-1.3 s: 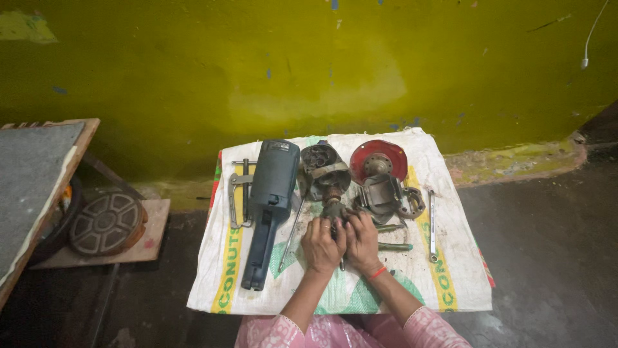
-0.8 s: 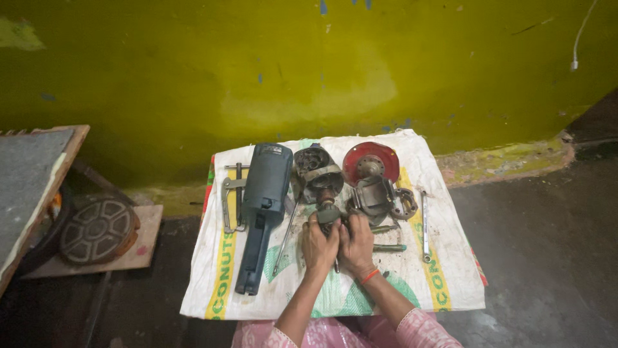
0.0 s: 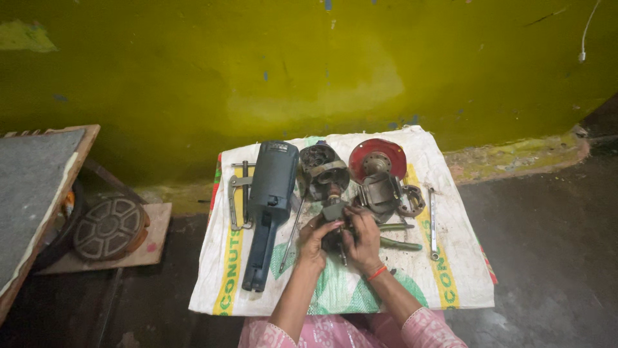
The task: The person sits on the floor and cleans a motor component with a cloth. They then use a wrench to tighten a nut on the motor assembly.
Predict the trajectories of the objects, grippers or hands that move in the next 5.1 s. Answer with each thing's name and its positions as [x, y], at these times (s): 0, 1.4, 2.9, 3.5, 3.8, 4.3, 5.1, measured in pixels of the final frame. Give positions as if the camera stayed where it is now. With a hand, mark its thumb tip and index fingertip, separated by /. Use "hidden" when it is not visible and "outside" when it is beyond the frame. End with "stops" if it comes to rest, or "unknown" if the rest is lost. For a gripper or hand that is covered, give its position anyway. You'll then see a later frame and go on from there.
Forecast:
right hand: [342, 230]/[347, 210] [350, 221]/[351, 209] stops

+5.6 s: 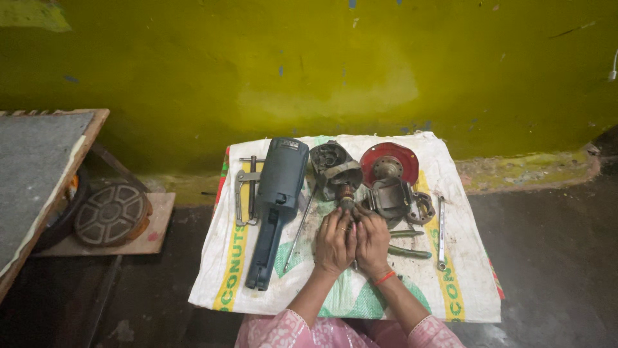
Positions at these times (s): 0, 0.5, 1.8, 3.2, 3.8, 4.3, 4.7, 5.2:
small dark cleaning cloth: [348, 207] hidden [348, 208] [348, 219] [350, 221] [349, 219] [349, 221] [348, 212]
right hand: [359, 222]/[356, 212] [358, 223]/[354, 214] [360, 223]/[357, 212] [360, 221]/[361, 221] [361, 221]/[361, 220] [360, 220]/[364, 223] [359, 221]/[360, 218] [360, 223]/[358, 212]

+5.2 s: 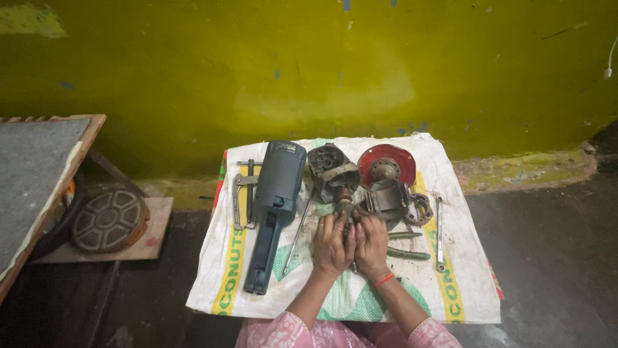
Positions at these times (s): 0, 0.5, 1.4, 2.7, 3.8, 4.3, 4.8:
small dark cleaning cloth: [347, 215] [347, 218] [344, 219] [341, 201] [335, 193] [339, 199] [359, 212]
left hand: [354, 229]/[344, 213] [355, 229]/[345, 211] [352, 228]/[343, 219] [358, 232]/[334, 215] [358, 231]/[335, 210] [355, 230]/[332, 209] [360, 236]/[335, 204]
right hand: [358, 225]/[356, 215] [358, 225]/[356, 214] [358, 225]/[356, 220] [351, 184]/[340, 202] [342, 178]/[342, 205] [348, 179]/[338, 201] [348, 217]/[354, 206]

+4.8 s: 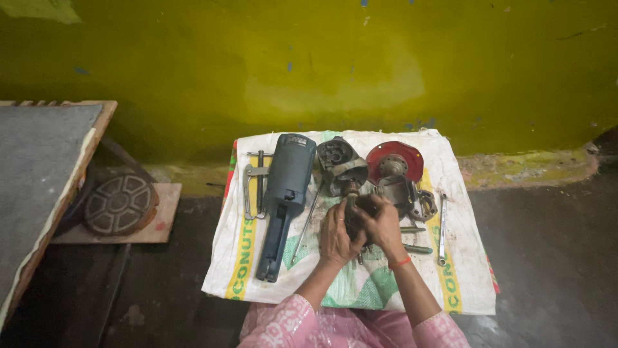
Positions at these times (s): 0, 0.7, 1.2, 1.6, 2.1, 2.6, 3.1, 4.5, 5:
motor armature (rotor with shaft): [352, 213] [350, 210] [352, 209] [352, 208] [352, 212] [356, 243] stops
small dark cleaning cloth: [365, 205] [381, 201] hidden hidden hidden hidden hidden hidden hidden
red disc with metal gear hub: [394, 163] [394, 163] [385, 163] [387, 154] [365, 173] [351, 179] [354, 181] [354, 196] [356, 192]
left hand: [367, 228]/[343, 197] [365, 229]/[339, 198] [365, 227]/[340, 198] [367, 227]/[342, 199] [357, 222]/[329, 198] [356, 194]/[338, 167] [354, 178]/[349, 173] [363, 205]/[347, 172] [369, 203]/[340, 176]
right hand: [355, 210]/[361, 199] [373, 203]/[383, 192] [400, 151]/[405, 152] [403, 136]/[408, 141] [392, 149]/[390, 162] [374, 169]/[373, 171] [363, 184]/[367, 168] [375, 232]/[372, 212] [368, 198]/[376, 173]

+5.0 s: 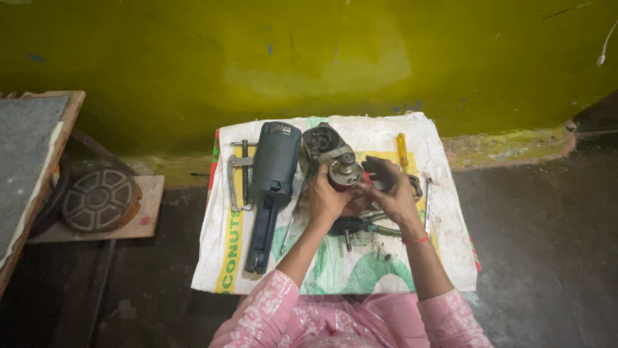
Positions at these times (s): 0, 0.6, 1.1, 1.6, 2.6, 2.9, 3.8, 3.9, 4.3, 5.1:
right hand: [359, 186]/[367, 160] [346, 179]/[346, 159] [340, 191]/[351, 161] [342, 188]/[353, 162] [340, 174]/[346, 162] [343, 179]/[344, 163] [340, 175]/[372, 144] [353, 168]/[375, 142] [340, 176]/[371, 146] [376, 160]/[373, 147]

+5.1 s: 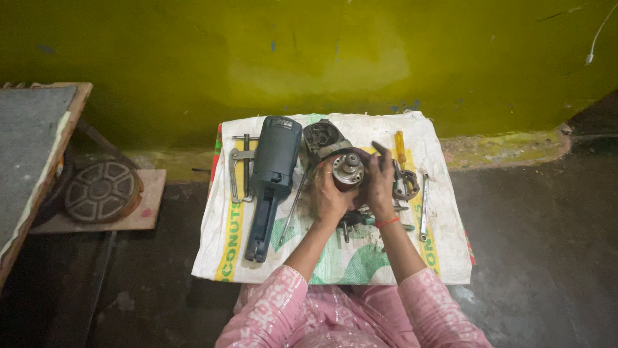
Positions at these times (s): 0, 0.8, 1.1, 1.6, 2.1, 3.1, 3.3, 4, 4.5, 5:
silver wrench: [424, 206] [424, 206] [424, 206] [421, 197] [392, 189] [401, 173] [401, 174] [400, 192] [391, 207] [389, 213]
right hand: [376, 154]/[372, 142] [348, 168]/[365, 146] [375, 162]/[382, 151] [417, 195]/[425, 196] [374, 185]/[372, 179] [376, 180]/[368, 172] [377, 183]/[369, 176] [374, 188]/[368, 180] [366, 189]/[363, 185] [353, 192]/[363, 191]

